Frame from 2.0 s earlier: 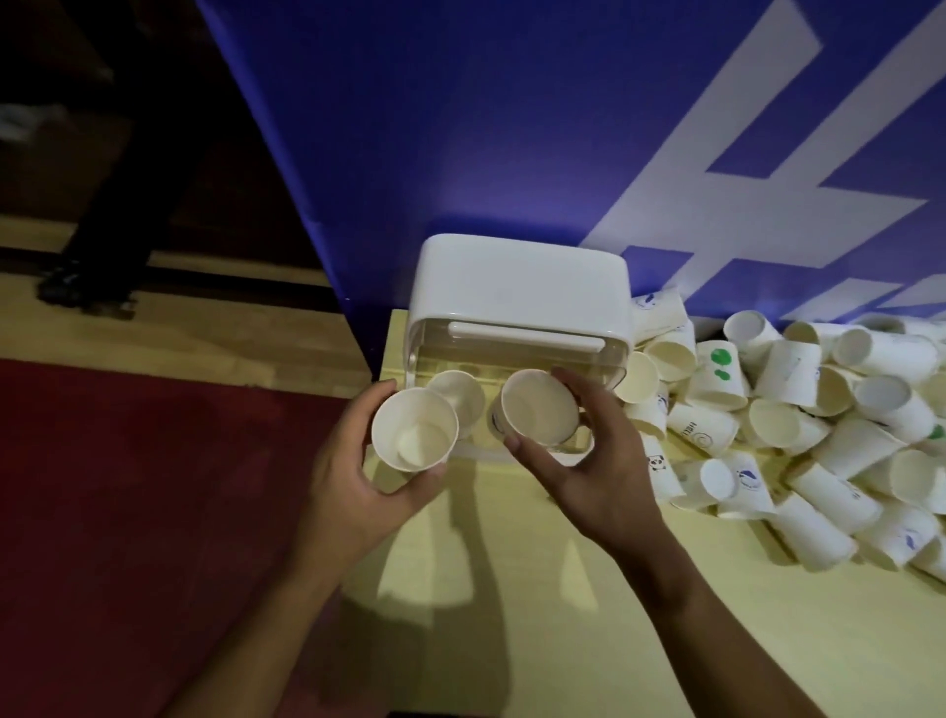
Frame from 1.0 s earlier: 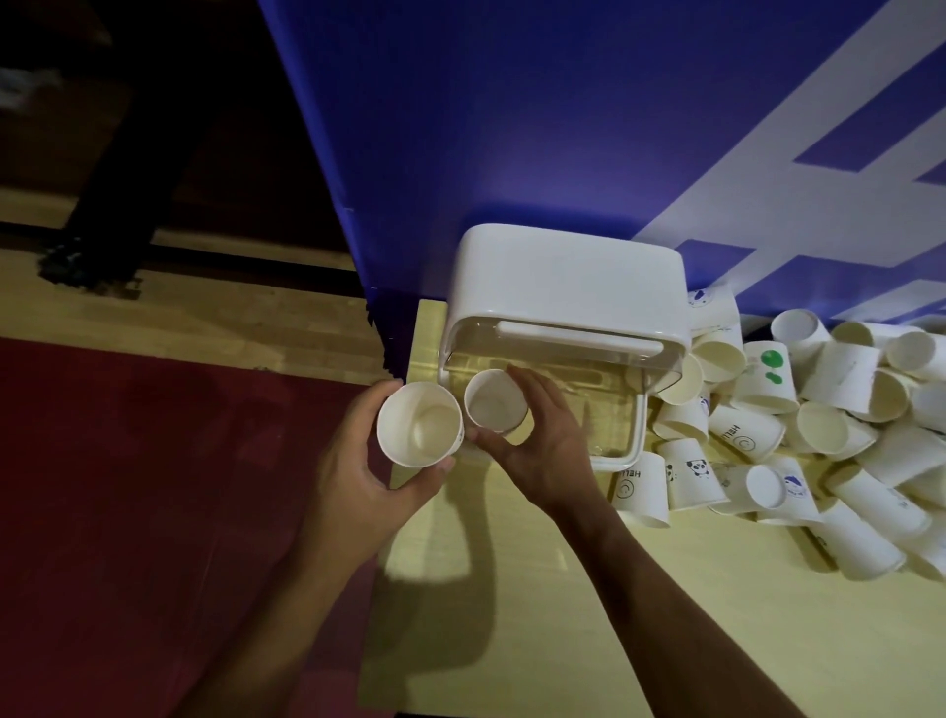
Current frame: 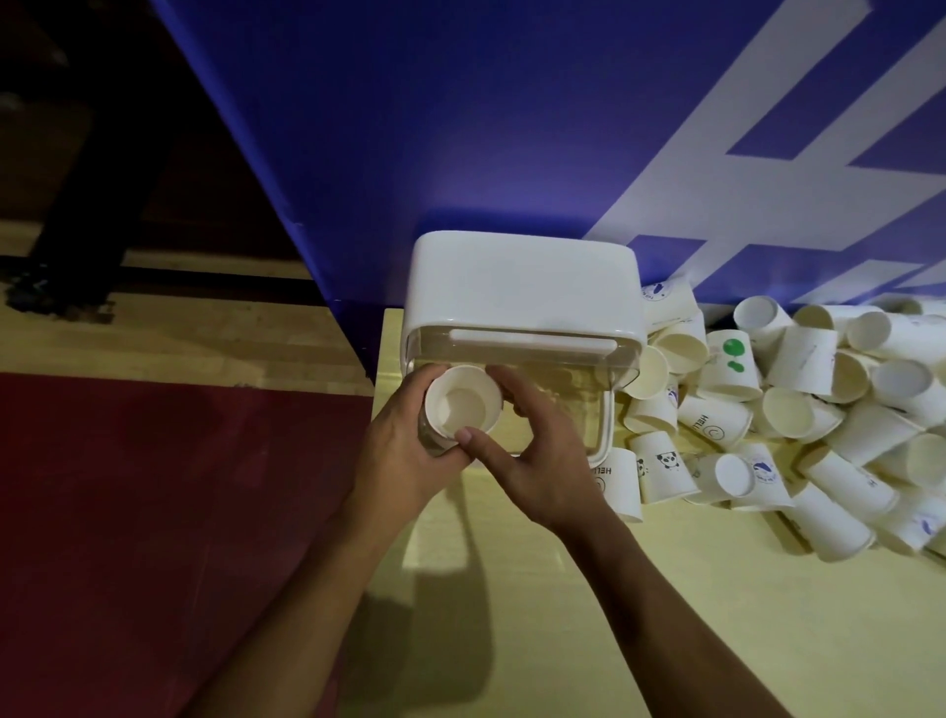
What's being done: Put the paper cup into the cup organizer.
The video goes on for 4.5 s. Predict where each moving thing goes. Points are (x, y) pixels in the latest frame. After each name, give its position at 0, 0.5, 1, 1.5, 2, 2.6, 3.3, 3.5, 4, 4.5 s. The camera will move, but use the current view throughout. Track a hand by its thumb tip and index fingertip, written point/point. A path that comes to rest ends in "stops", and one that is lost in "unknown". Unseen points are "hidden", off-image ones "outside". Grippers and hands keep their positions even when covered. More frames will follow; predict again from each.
paper cup with green dots: (730, 364) (730, 364) (730, 364) (730, 364) (741, 350) (848, 375) (759, 437) (688, 465) (403, 488) (344, 476)
paper cup with blue logo: (908, 388) (908, 388) (908, 388) (908, 388) (908, 388) (903, 384) (909, 383) (821, 416) (567, 432) (470, 392)
left hand: (478, 444)/(452, 375) (470, 444)/(445, 381) (492, 468)/(461, 399) (740, 435)/(739, 366) (737, 377)/(740, 375) (901, 415)/(826, 342) (810, 476)/(734, 402) (731, 506)/(669, 420) (433, 517)/(399, 447) (376, 509)/(341, 434)
right hand: (460, 432)/(482, 377) (458, 432)/(483, 382) (563, 452)/(563, 429) (809, 507)/(806, 487) (911, 522)/(908, 502) (882, 410)/(932, 354) outside (872, 419)/(816, 424) (549, 469)/(578, 385) (448, 433)/(494, 354)

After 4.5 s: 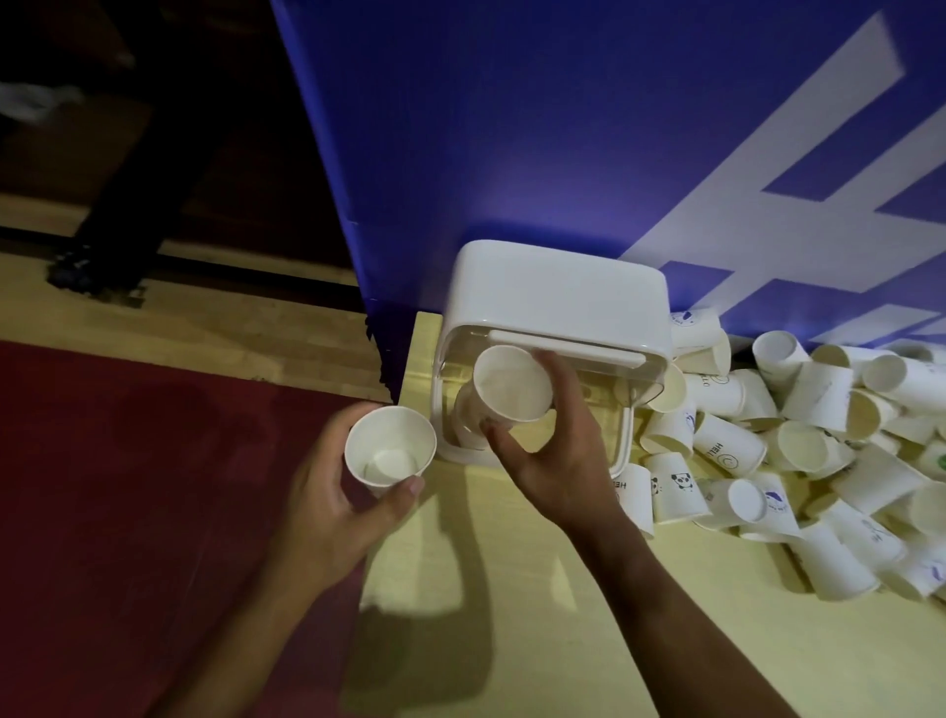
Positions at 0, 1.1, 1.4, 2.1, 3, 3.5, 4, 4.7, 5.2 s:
paper cup with green dots: (390, 450) (447, 401) (505, 395) (491, 408) stops
white paper cup with small drawing: (905, 380) (905, 380) (905, 380) (905, 380) (905, 380) (905, 380) (905, 363) outside (856, 437)
left hand: (417, 484)/(388, 413) (476, 438)/(435, 362) (524, 435)/(493, 353) (509, 439)/(481, 377) (514, 458)/(471, 396) (915, 500)/(864, 443) outside outside outside/(879, 396)
right hand: (485, 423)/(533, 354) (512, 408)/(515, 373) (530, 404)/(530, 366) (506, 418)/(517, 376) (615, 466)/(616, 435) (944, 552)/(941, 524) outside outside outside

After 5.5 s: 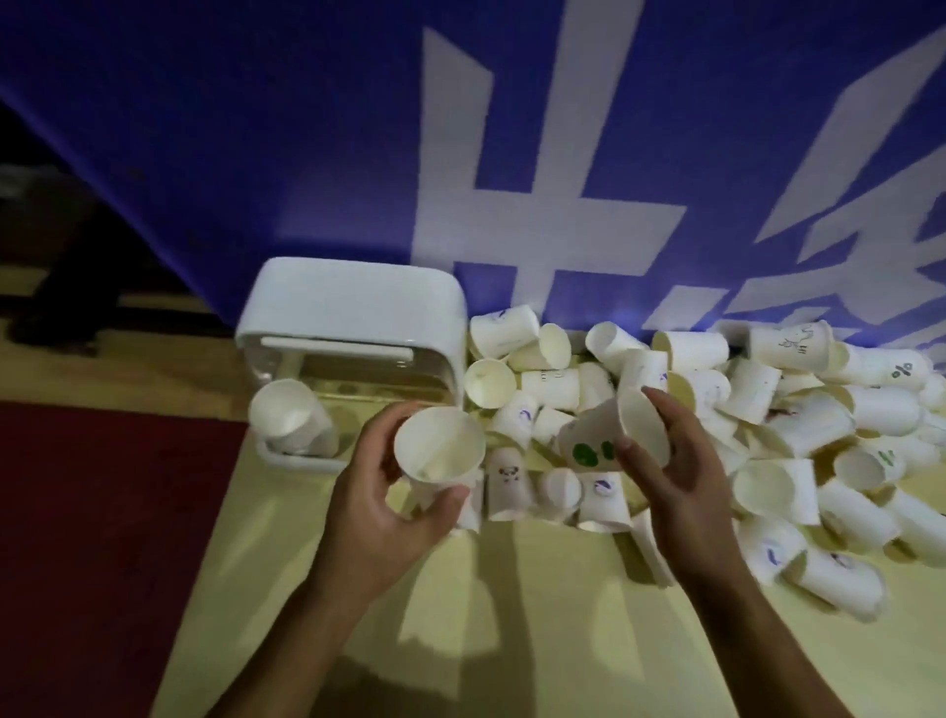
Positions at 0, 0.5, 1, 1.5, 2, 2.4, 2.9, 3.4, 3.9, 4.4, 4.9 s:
white paper cup with small drawing: (439, 452) (211, 439) (277, 397) (290, 411) hidden hidden hidden hidden hidden hidden hidden
paper cup with green dots: (612, 437) (345, 436) (369, 438) (352, 424) (259, 394) (277, 404) (287, 407) stops
left hand: (464, 486)/(421, 403) (217, 470)/(179, 399) (284, 427)/(249, 364) (298, 439)/(273, 376) (198, 396)/(229, 371) (235, 401)/(256, 378) (248, 406)/(265, 380) (218, 388)/(234, 360) (643, 428)/(642, 394) (764, 482)/(716, 416) (758, 466)/(720, 414)
right hand: (621, 438)/(641, 391) (309, 454)/(341, 402) (334, 448)/(378, 398) (319, 434)/(358, 387) (208, 419)/(262, 359) (227, 426)/(274, 372) (242, 429)/(298, 374) (340, 443)/(397, 392) (697, 517)/(737, 480) (885, 554)/(906, 527) (884, 531)/(911, 522)

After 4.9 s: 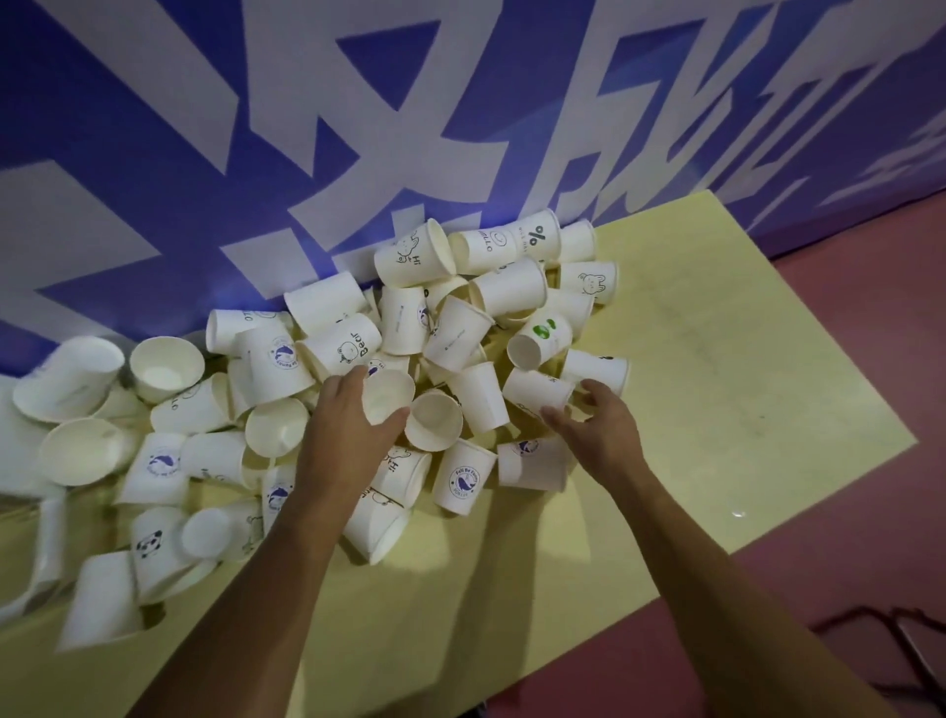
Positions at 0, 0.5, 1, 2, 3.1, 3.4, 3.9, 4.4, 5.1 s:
white paper cup with faint print: (386, 398) (331, 408) (95, 494) outside hidden hidden hidden hidden hidden
white paper cup with dark lettering: (538, 394) (538, 396) (354, 406) outside outside outside outside outside hidden
left hand: (406, 405)/(362, 364) (354, 416)/(308, 385) (96, 514)/(54, 462) outside outside outside outside outside outside
right hand: (544, 408)/(576, 382) (532, 416)/(560, 386) (325, 407)/(366, 339) outside outside outside outside outside outside

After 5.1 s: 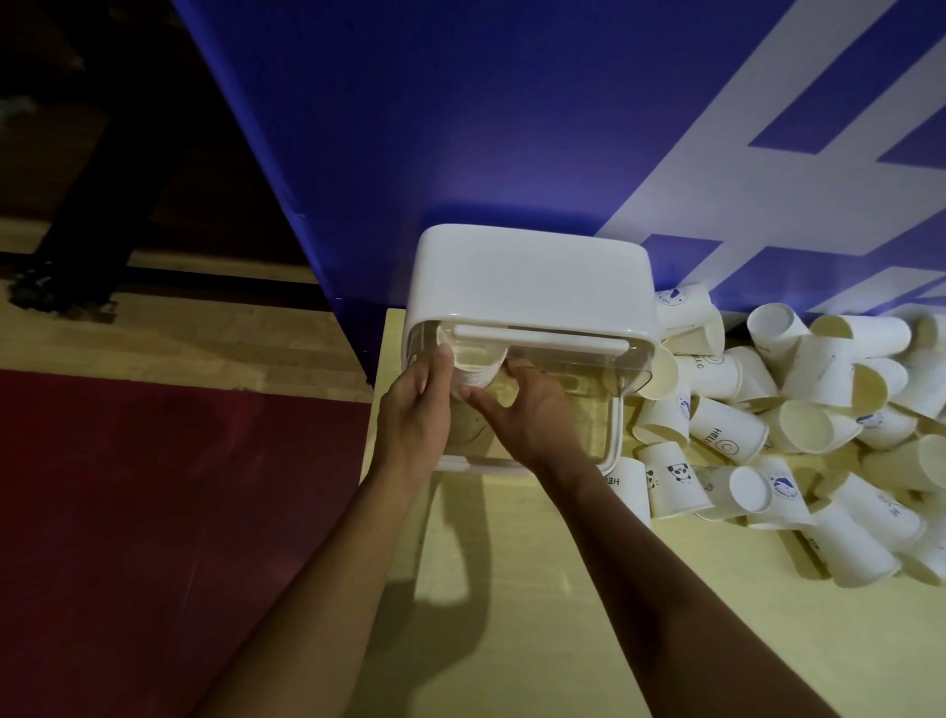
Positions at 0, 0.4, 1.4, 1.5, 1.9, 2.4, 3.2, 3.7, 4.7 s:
paper cup with Hi cartoon: (733, 491) (733, 491) (733, 491) (733, 491) (785, 483) (828, 489) (782, 491) (572, 425) (562, 431)
white paper cup with cartoon print: (850, 545) (850, 545) (850, 545) (850, 545) (853, 543) (913, 542) outside (716, 480) (635, 433)
left hand: (444, 344)/(467, 391) (444, 338)/(470, 378) (782, 537)/(760, 456) (761, 530)/(750, 464) (816, 496)/(763, 479) (843, 491)/(807, 426) (805, 524)/(768, 444) (599, 459)/(553, 386) (589, 472)/(550, 393)
right hand: (457, 383)/(489, 370) (459, 368)/(495, 355) (944, 557)/outside outside (861, 589)/(884, 547) (921, 564)/(943, 512) outside (726, 505)/(747, 437) (632, 464)/(668, 399)

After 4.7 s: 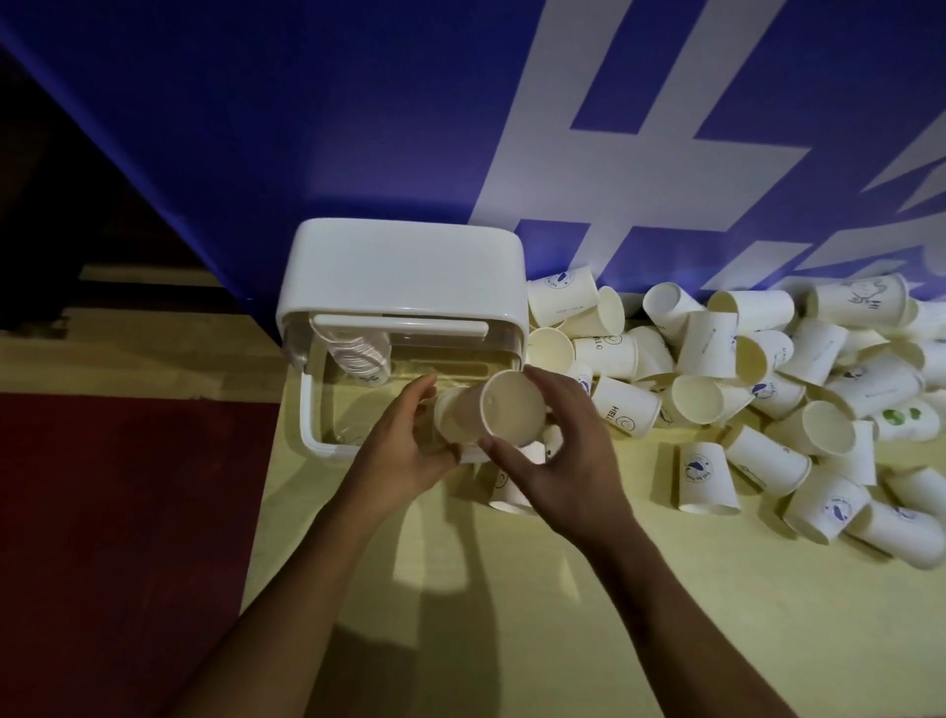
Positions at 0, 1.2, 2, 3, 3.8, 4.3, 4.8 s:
white paper cup with cartoon print: (494, 410) hidden (462, 412) (462, 412) (462, 412) hidden hidden
paper cup with blue whale logo: (709, 343) (709, 343) (713, 337) (610, 370) (388, 428) (367, 432) (382, 422)
paper cup with blue logo and text: (872, 385) (872, 385) (872, 385) (877, 382) (536, 422) (469, 404) (462, 412)
left hand: (469, 452)/(438, 379) (553, 396)/(550, 367) (750, 342)/(693, 330) (626, 374)/(604, 376) (415, 462)/(358, 394) (398, 467)/(350, 397) (413, 454)/(367, 383)
right hand: (486, 440)/(523, 375) (603, 456)/(634, 415) (933, 408)/(923, 424) (875, 363)/(883, 364) (511, 445)/(547, 391) (448, 436)/(480, 378) (452, 428)/(483, 386)

